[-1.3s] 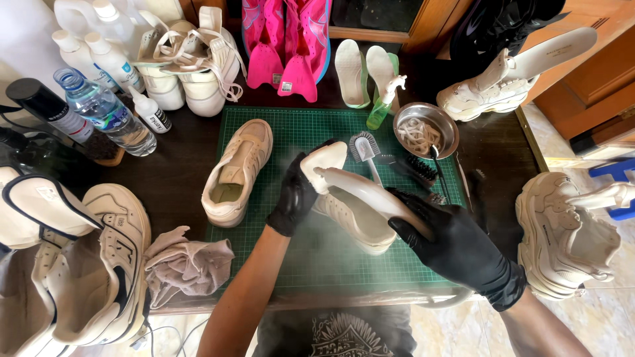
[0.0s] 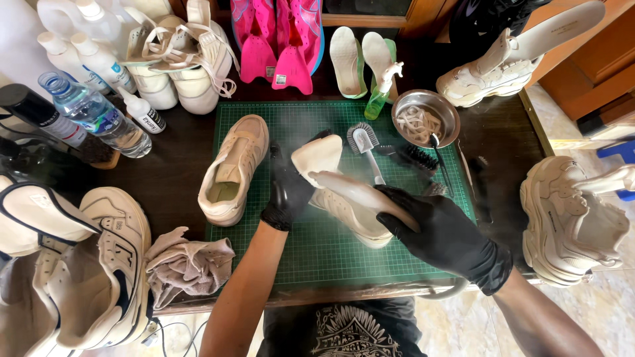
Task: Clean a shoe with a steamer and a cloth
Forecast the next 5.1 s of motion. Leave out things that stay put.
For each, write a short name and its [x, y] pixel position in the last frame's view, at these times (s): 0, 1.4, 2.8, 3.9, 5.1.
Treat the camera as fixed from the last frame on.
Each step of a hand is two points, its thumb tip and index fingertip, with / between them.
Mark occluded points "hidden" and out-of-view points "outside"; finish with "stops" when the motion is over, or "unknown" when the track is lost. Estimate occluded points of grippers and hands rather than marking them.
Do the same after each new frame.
white steamer wand with hose: [365, 196] [368, 188] [376, 194] [402, 209] [397, 195]
left hand: [303, 147]/[325, 145] [302, 179]/[308, 188] [321, 157]/[318, 179] [335, 174]/[344, 153] [314, 150]/[313, 145]
right hand: [375, 211]/[374, 190] [386, 208]/[376, 182] [396, 207]/[392, 186] [426, 247]/[414, 210] [416, 219]/[416, 202]

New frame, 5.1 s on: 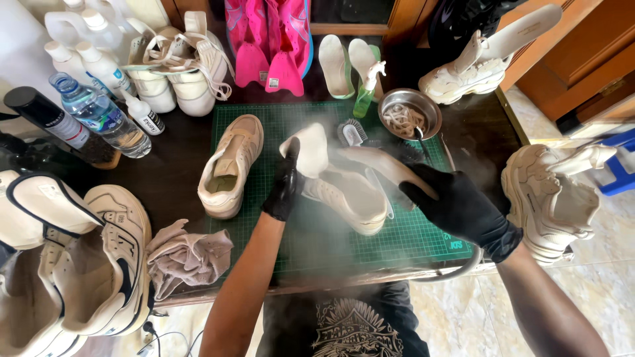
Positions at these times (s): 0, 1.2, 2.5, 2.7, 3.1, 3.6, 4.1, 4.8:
white steamer wand with hose: [387, 167] [381, 175] [405, 171] [402, 173] [399, 176] [409, 180] [403, 181] [403, 179]
left hand: [310, 135]/[309, 134] [327, 157]/[326, 133] [335, 183]/[313, 151] [320, 176]/[305, 149] [306, 168]/[309, 163] [332, 179]/[325, 158] [351, 200]/[324, 163] [352, 199]/[322, 163]
right hand: [406, 186]/[405, 173] [408, 200]/[397, 194] [430, 194]/[418, 173] [428, 197]/[417, 173] [424, 200]/[415, 178] [435, 206]/[423, 178] [429, 208]/[418, 178] [429, 204]/[417, 175]

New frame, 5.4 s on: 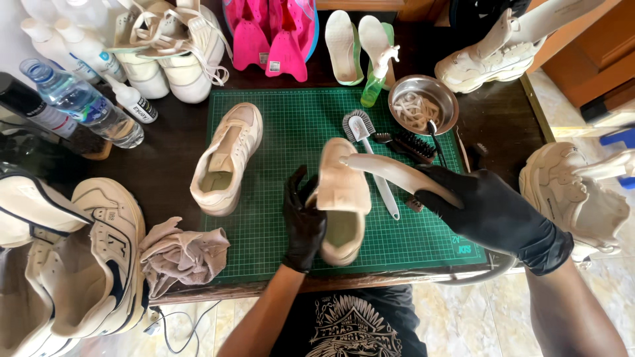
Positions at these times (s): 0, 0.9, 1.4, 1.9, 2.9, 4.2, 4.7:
white laceless sneaker: [341, 200] [324, 189] [315, 188] stops
white steamer wand with hose: [401, 175] [420, 199] [410, 194] [396, 175] [396, 174] [402, 193] [386, 181]
left hand: [327, 190]/[302, 168] [332, 197]/[325, 182] [307, 185]/[313, 184] [309, 186]/[312, 176] [302, 189]/[306, 184] [291, 196]/[301, 179] [314, 200]/[307, 181]
right hand: [421, 200]/[408, 179] [441, 222]/[430, 199] [431, 209]/[418, 180] [417, 197]/[400, 167] [415, 196]/[402, 167] [420, 209]/[413, 182] [406, 195]/[399, 175]

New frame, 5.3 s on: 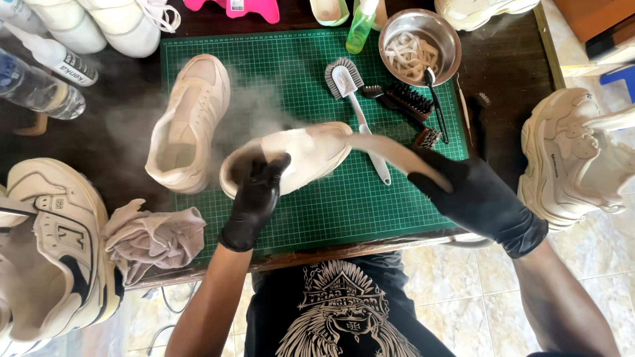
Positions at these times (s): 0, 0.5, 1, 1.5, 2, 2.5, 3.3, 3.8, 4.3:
white laceless sneaker: [288, 160] [294, 159] [292, 157] [296, 156] [301, 153] [302, 151] [308, 147] stops
white steamer wand with hose: [395, 153] [392, 175] [387, 147] [399, 183] [399, 176] [413, 175] [396, 179] [397, 168] [393, 169]
left hand: [281, 167]/[286, 158] [287, 169]/[275, 145] [264, 181]/[270, 160] [282, 189]/[260, 162] [291, 199]/[275, 176] [281, 201]/[269, 177] [304, 137]/[302, 106] [294, 112]/[293, 90] [293, 117]/[287, 95]
right hand: [409, 184]/[403, 160] [411, 189]/[405, 165] [410, 171]/[404, 147] [414, 213]/[410, 182] [421, 206]/[420, 180] [459, 181]/[397, 157] [413, 208]/[412, 179] [413, 199]/[412, 174] [409, 197]/[408, 174]

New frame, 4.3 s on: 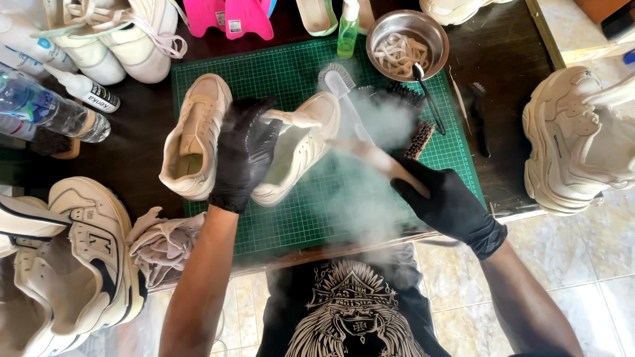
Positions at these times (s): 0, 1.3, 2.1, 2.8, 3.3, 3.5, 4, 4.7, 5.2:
white laceless sneaker: [297, 148] [306, 143] [307, 144] [308, 146] [304, 144] [304, 143] [301, 146] [297, 179] [288, 161]
white steamer wand with hose: [379, 161] [373, 166] [372, 178] [362, 176] [355, 189] [351, 199] [358, 193] [405, 181] [380, 161]
left hand: [280, 120]/[272, 101] [297, 167]/[285, 113] [258, 140]/[284, 98] [261, 127]/[266, 95] [257, 127]/[283, 106] [254, 130]/[276, 112] [271, 146]/[264, 127] [263, 119]/[284, 124] [303, 127]/[292, 114]
right hand: [396, 187]/[395, 165] [398, 195]/[372, 175] [384, 196]/[380, 170] [382, 211]/[385, 208] [389, 212]/[370, 192] [375, 218]/[363, 192] [376, 225]/[365, 196] [431, 206]/[424, 173] [402, 189]/[394, 165]

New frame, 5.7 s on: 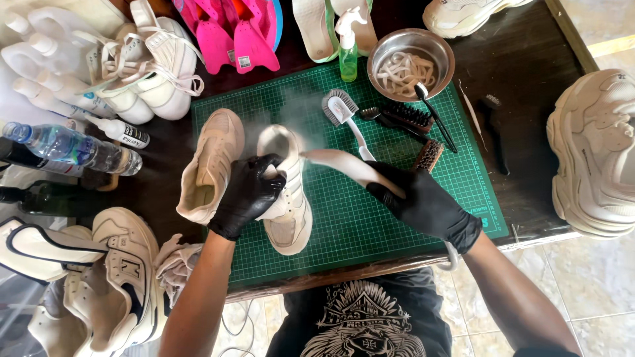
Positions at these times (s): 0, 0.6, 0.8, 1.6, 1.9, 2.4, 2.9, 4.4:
white laceless sneaker: [285, 190] [276, 194] [275, 194] [264, 196] [273, 192] [280, 192] [276, 195] [280, 199]
white steamer wand with hose: [352, 167] [347, 155] [347, 160] [338, 145] [333, 169] [339, 160] [324, 185] [358, 201]
left hand: [285, 176]/[283, 162] [254, 180]/[259, 166] [257, 175]/[268, 168] [236, 204]/[224, 190] [244, 198]/[239, 187] [245, 223]/[247, 216] [228, 249]/[234, 241] [262, 174]/[270, 168]
right hand: [367, 189]/[360, 166] [365, 175]/[353, 156] [365, 173]/[345, 145] [354, 171]/[333, 136] [359, 186]/[342, 157] [357, 186]/[341, 155] [348, 199]/[327, 164] [370, 226]/[366, 222]

